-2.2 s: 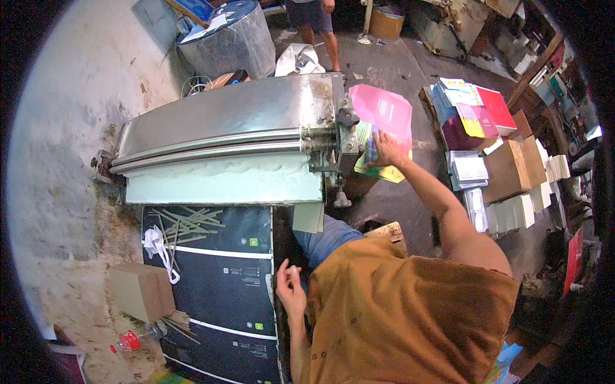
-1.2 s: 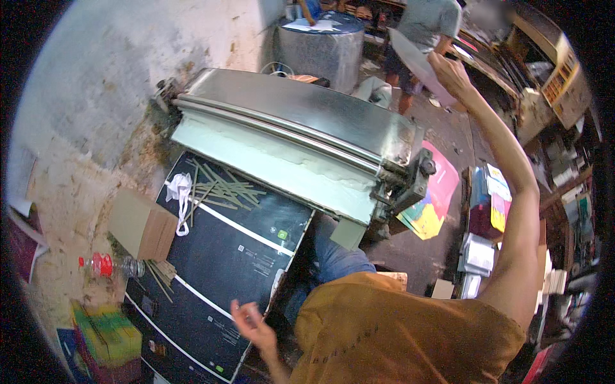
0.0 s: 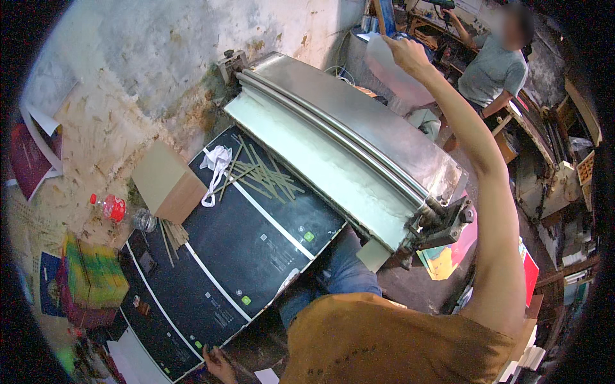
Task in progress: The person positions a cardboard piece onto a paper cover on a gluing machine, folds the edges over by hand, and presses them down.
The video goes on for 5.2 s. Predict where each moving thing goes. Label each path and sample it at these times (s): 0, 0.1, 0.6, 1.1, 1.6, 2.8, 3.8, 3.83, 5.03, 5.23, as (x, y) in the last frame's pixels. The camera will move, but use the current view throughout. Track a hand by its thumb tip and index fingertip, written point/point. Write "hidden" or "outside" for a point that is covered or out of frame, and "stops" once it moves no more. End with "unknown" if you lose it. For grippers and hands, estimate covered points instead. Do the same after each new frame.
colorful printed paper cover with white back: (394, 72) (394, 69) (382, 96) (367, 113) (372, 110) (298, 179) (232, 257) (231, 258) (238, 261) (238, 261)
left hand: (216, 349)/(207, 346) (217, 345)/(207, 342) (223, 344)/(214, 340) (204, 294)/(197, 282) (329, 148)/(327, 152) (230, 224)/(234, 231) (227, 348)/(219, 350) (238, 349)/(233, 352) (287, 345)/(289, 347) (284, 350)/(284, 351)
right hand: (391, 50)/(390, 49) (390, 46)/(386, 44) (374, 96)/(364, 89) (355, 111)/(361, 88) (360, 130)/(357, 104) (251, 110)/(241, 104) (290, 252)/(278, 236) (287, 249)/(280, 231) (292, 246)/(302, 215) (295, 248)/(304, 216)

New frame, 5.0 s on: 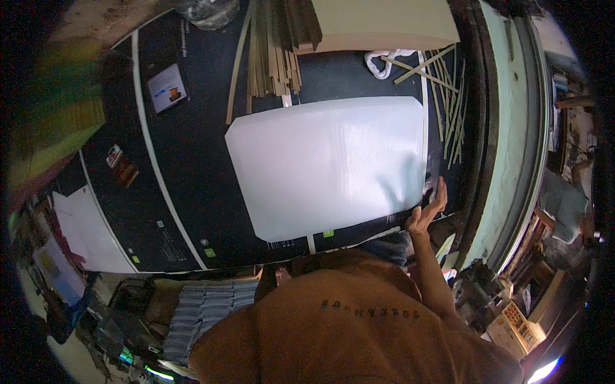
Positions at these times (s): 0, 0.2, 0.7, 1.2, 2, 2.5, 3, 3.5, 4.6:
grey-brown cardboard panel: (382, 16) (382, 16) (382, 16) outside (393, 295) (296, 180) (291, 171) (289, 176) (289, 175)
left hand: (284, 247)/(279, 245) (279, 253)/(274, 249) (313, 229)/(294, 188) (327, 13)/outside (307, 340)/(300, 315) (260, 186)/(245, 172) (260, 179)/(243, 169) (256, 184)/(239, 173) (252, 186)/(233, 174)
right hand: (417, 209)/(442, 183) (415, 211)/(442, 186) (411, 189)/(442, 176) (416, 190)/(446, 179) (415, 227)/(412, 212) (329, 181)/(338, 160) (322, 176)/(335, 158) (320, 179)/(336, 151) (320, 179)/(336, 156)

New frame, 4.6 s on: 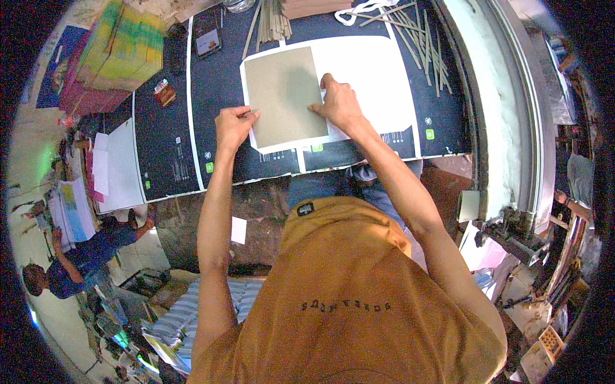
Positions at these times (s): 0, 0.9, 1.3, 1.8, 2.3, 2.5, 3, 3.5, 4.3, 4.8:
thin cardboard spine strip: (252, 28) (252, 28) (252, 28) (255, 23) (305, 124) (302, 112) (322, 88) stops
left hand: (257, 115)/(245, 108) (308, 102)/(300, 82) (309, 102)/(300, 83) (250, 48)/(242, 48) (238, 124)/(241, 111) (271, 72)/(272, 59) (329, 94)/(321, 67) (327, 92)/(319, 65) (328, 94)/(320, 68) (315, 86)/(308, 64)
right hand: (313, 107)/(325, 86) (372, 125)/(379, 92) (372, 125)/(380, 92) (375, 120)/(395, 96) (351, 141)/(354, 102) (346, 158)/(343, 155) (328, 115)/(326, 123) (328, 122)/(328, 134) (355, 154)/(356, 157) (330, 132)/(335, 120)

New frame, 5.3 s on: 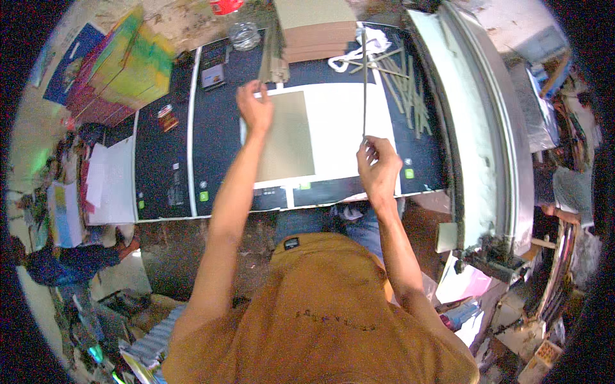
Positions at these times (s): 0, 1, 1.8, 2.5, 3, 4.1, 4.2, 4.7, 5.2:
thin cardboard spine strip: hidden (297, 150) (315, 132) (317, 131) hidden (317, 132) stops
left hand: (269, 88)/(261, 83) (262, 112)/(260, 109) (318, 127)/(314, 106) (319, 128)/(314, 106) unknown
right hand: (365, 145)/(367, 138) (309, 167)/(307, 159) (315, 149)/(318, 160) (328, 197)/(329, 203) (333, 186)/(336, 184) (360, 176)/(363, 171) (366, 175)/(369, 170) (391, 162)/(408, 155) (391, 163)/(407, 157)

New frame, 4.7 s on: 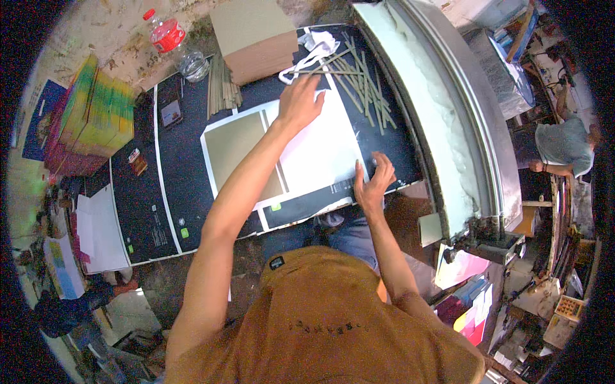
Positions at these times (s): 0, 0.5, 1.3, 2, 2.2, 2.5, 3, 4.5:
grey-brown cardboard panel: (250, 24) (250, 24) (250, 24) (250, 24) (250, 24) (250, 22) (248, 18) (340, 135)
left hand: (320, 94)/(313, 78) (335, 71)/(331, 66) (358, 69)/(343, 67) (313, 82)/(303, 62) (337, 75)/(329, 55) (263, 23)/(242, 3) (221, 4)/(218, 7) (289, 172)/(270, 131)
right hand: (358, 166)/(374, 154) (358, 167)/(373, 157) (358, 165)/(372, 156) (357, 165)/(370, 156) (361, 165)/(373, 157) (360, 163)/(372, 155) (381, 138)/(402, 123) (360, 132)/(372, 123)

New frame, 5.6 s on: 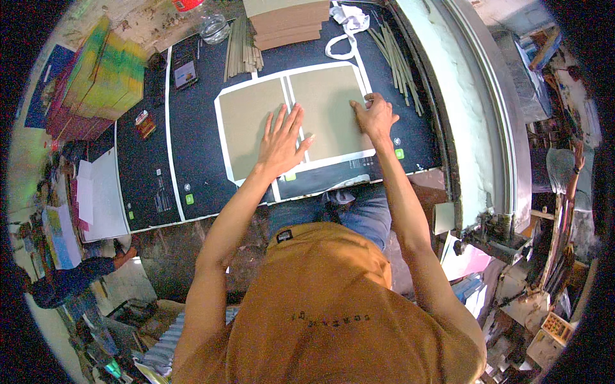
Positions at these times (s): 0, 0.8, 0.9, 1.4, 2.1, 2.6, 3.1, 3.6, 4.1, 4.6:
colorful printed paper cover with white back: (294, 121) (294, 121) (294, 121) (294, 121) (294, 121) (294, 121) (294, 121) (299, 119) (299, 138) (302, 139)
grey-brown cardboard panel: (257, 128) (257, 128) (257, 128) (257, 128) (257, 128) (257, 128) (257, 128) (257, 128) (262, 150) (264, 151)
grey-brown cardboard panel: (330, 112) (335, 110) (335, 109) (332, 113) (332, 113) (332, 113) (332, 113) (332, 113) (335, 130) (335, 130)
thin cardboard spine strip: (295, 115) (295, 115) (295, 115) (295, 115) (295, 115) (295, 115) (295, 115) (295, 115) (299, 139) (301, 139)
left hand: (310, 139)/(300, 109) (303, 140)/(297, 110) (304, 140)/(297, 110) (289, 131)/(278, 104) (299, 135)/(292, 105) (299, 135)/(292, 106) (300, 134)/(294, 105) (292, 89)/(286, 69) (259, 120)/(255, 99) (293, 119)/(280, 97)
right hand: (352, 105)/(367, 99) (310, 111)/(328, 89) (311, 111)/(329, 89) (313, 111)/(331, 87) (316, 109)/(333, 88) (316, 109)/(332, 87) (317, 110)/(334, 88) (304, 86)/(302, 65) (332, 96)/(337, 82) (313, 100)/(325, 73)

